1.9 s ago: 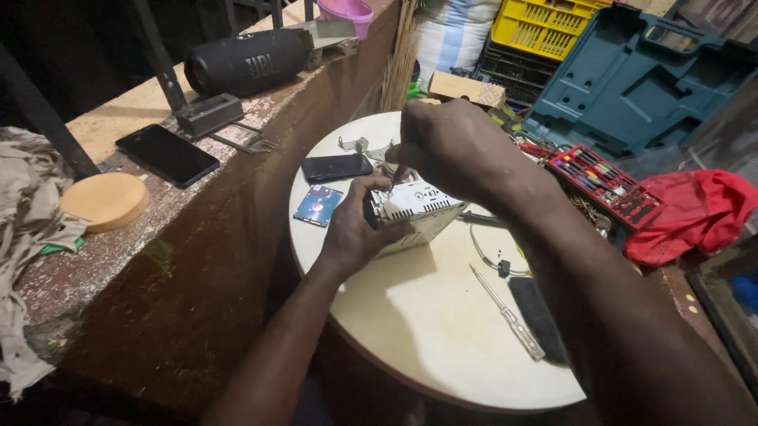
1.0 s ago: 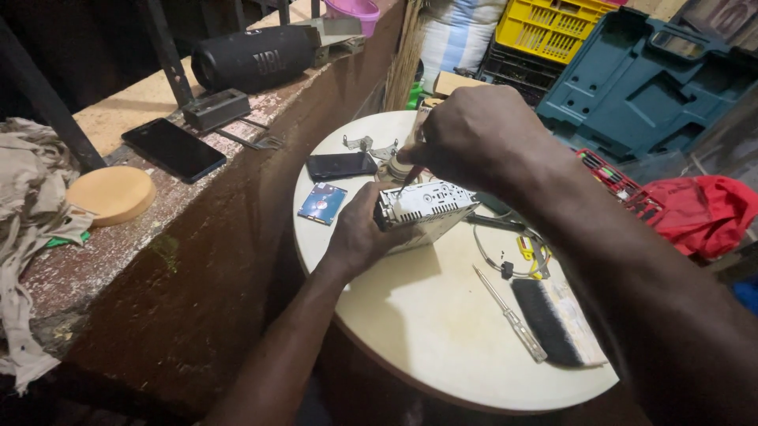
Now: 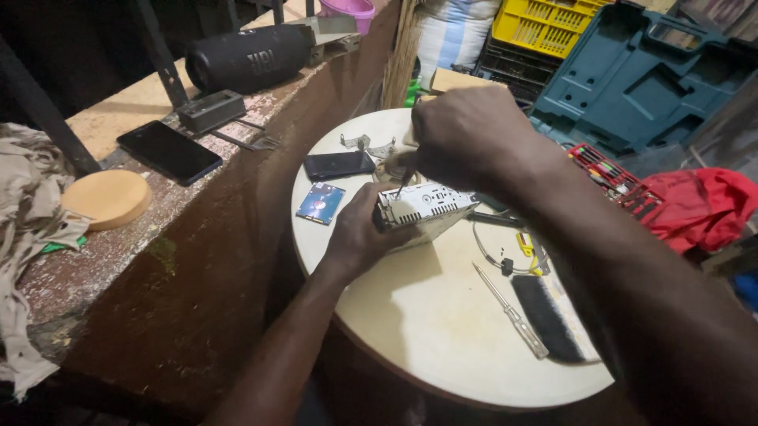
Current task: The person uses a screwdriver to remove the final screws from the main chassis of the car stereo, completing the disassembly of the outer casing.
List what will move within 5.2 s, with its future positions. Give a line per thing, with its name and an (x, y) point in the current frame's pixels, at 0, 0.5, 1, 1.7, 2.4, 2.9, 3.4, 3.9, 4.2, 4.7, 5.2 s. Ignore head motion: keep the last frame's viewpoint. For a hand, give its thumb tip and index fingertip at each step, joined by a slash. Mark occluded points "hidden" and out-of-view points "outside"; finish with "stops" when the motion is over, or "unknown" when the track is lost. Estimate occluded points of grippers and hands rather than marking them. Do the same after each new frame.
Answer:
silver car stereo: (424, 213) (423, 213) (424, 215) (424, 217) (418, 222) (427, 215) (424, 255) (406, 272) (404, 282) (396, 289) (444, 267)
red and black screwdriver: (406, 178) (407, 176) (409, 177) (412, 179) (398, 197) (589, 147) (492, 258) (455, 348) (408, 380) (483, 301) (505, 310)
left hand: (420, 228)/(395, 185) (419, 229)/(396, 186) (419, 232)/(395, 188) (420, 231)/(396, 187) (417, 232)/(396, 189) (415, 239)/(400, 197) (402, 284)/(399, 232) (361, 305)/(345, 244) (349, 262)/(360, 273) (362, 248)/(373, 229) (415, 298)/(435, 253)
right hand: (394, 153)/(448, 162) (399, 155)/(441, 162) (396, 182)/(448, 165) (406, 167)/(445, 163) (402, 164)/(417, 160) (574, 189)/(575, 152) (457, 282)/(476, 216) (431, 331)/(452, 295) (411, 369)/(413, 337) (454, 311)/(437, 299) (472, 297)/(460, 294)

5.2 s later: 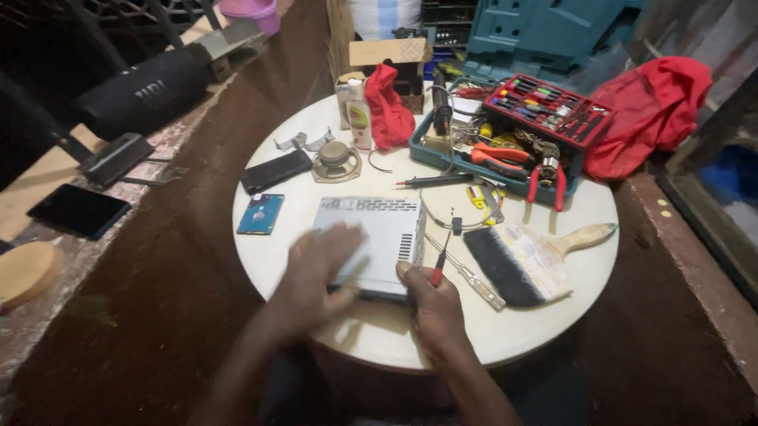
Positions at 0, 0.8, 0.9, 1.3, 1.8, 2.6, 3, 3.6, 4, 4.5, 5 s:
silver car stereo: (370, 244) (339, 219) (334, 222) (328, 233) (331, 238) (328, 242) (331, 240) (343, 235) (345, 224) (342, 219) (345, 217)
red and black screwdriver: (438, 270) (397, 290) (415, 281) (397, 221) (396, 226) (394, 235) (403, 232) (402, 226) (482, 203) (468, 200) (448, 204)
left hand: (354, 281)/(360, 232) (327, 257)/(299, 214) (317, 260)/(295, 214) (304, 272)/(285, 222) (304, 279)/(289, 226) (313, 278)/(297, 224) (316, 275)/(302, 223) (348, 273)/(338, 202) (343, 246)/(341, 200) (347, 238)/(339, 192) (350, 234)/(342, 190)
right hand: (401, 266)/(395, 265) (373, 300)/(374, 282) (378, 288)/(388, 260) (359, 250)/(373, 180) (371, 259)/(374, 208) (363, 258)/(363, 200) (365, 259)/(383, 183) (366, 257)/(371, 200) (461, 215)/(458, 206) (468, 215)/(468, 216) (451, 219)/(463, 221)

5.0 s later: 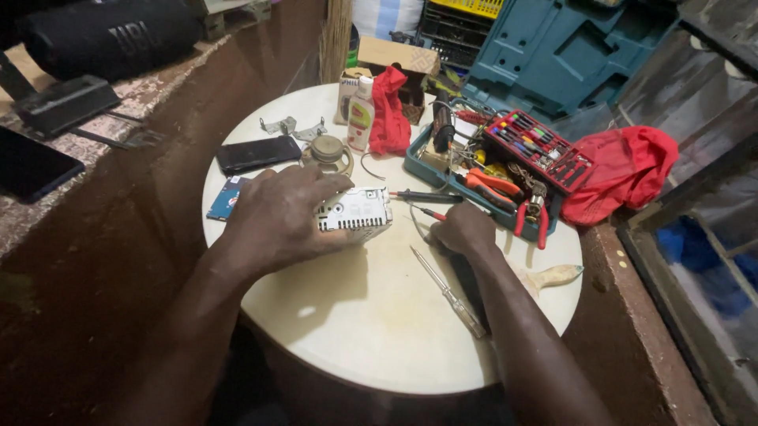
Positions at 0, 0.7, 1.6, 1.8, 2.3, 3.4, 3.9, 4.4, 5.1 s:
silver car stereo: (351, 213) (353, 210) (368, 208) (366, 211) (363, 213) (368, 215) stops
red and black screwdriver: (436, 215) (503, 202) (496, 196) (449, 184) (415, 180) (410, 176) (398, 181) (397, 177) (401, 200)
left hand: (355, 232)/(351, 184) (363, 236)/(353, 180) (368, 229)/(370, 180) stops
right hand: (438, 231)/(447, 234) (476, 215)/(481, 219) (461, 200)/(455, 184) (415, 196)/(411, 186) (390, 206)/(382, 195) (392, 203)/(384, 196) (409, 203)/(400, 193) (409, 196)/(399, 189) (409, 210)/(392, 191)

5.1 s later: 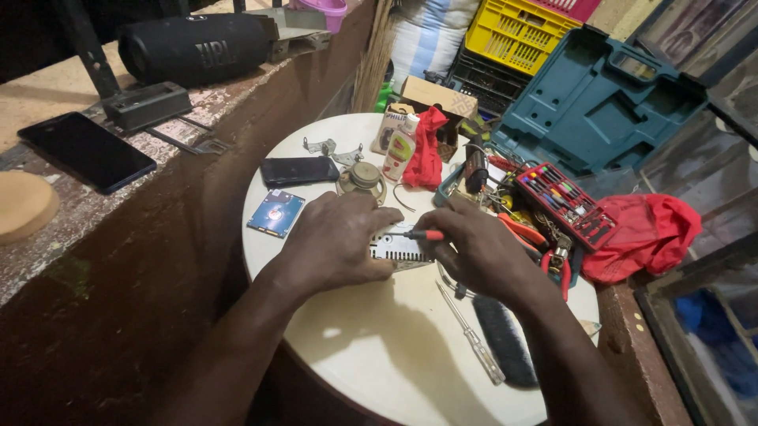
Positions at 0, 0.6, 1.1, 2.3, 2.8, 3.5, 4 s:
red and black screwdriver: (426, 234) (419, 227) (437, 228) (464, 197) (517, 217) (469, 222) (441, 215)
left hand: (385, 261)/(398, 216) (384, 261)/(395, 217) (390, 263)/(386, 221) (390, 256)/(408, 215) (388, 251)/(414, 223) (391, 252)/(415, 212) (393, 253)/(413, 211)
right hand: (433, 245)/(418, 224) (426, 239)/(422, 225) (425, 237)/(425, 225) (457, 212)/(445, 211) (499, 220)/(498, 205) (449, 232)/(447, 222) (434, 228)/(431, 215)

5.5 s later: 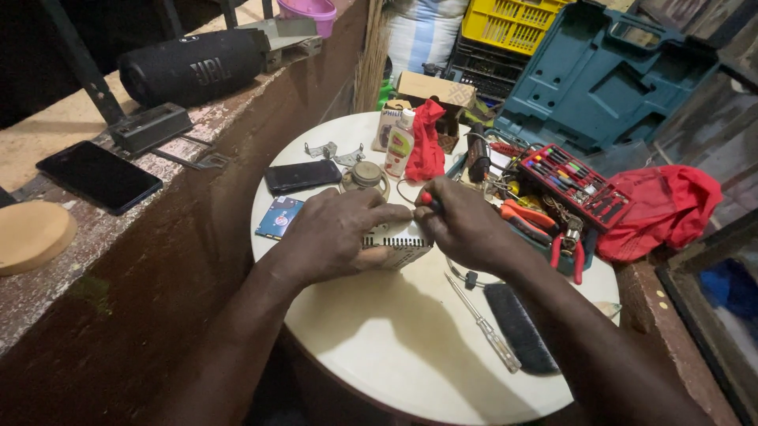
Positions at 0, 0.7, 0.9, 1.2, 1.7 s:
red and black screwdriver: (429, 201) (446, 193) (451, 193) (454, 193) (467, 180)
right hand: (426, 221)/(422, 207) (423, 208)/(418, 203) (422, 209)/(419, 203) (420, 208)/(420, 204) (469, 152)/(453, 160)

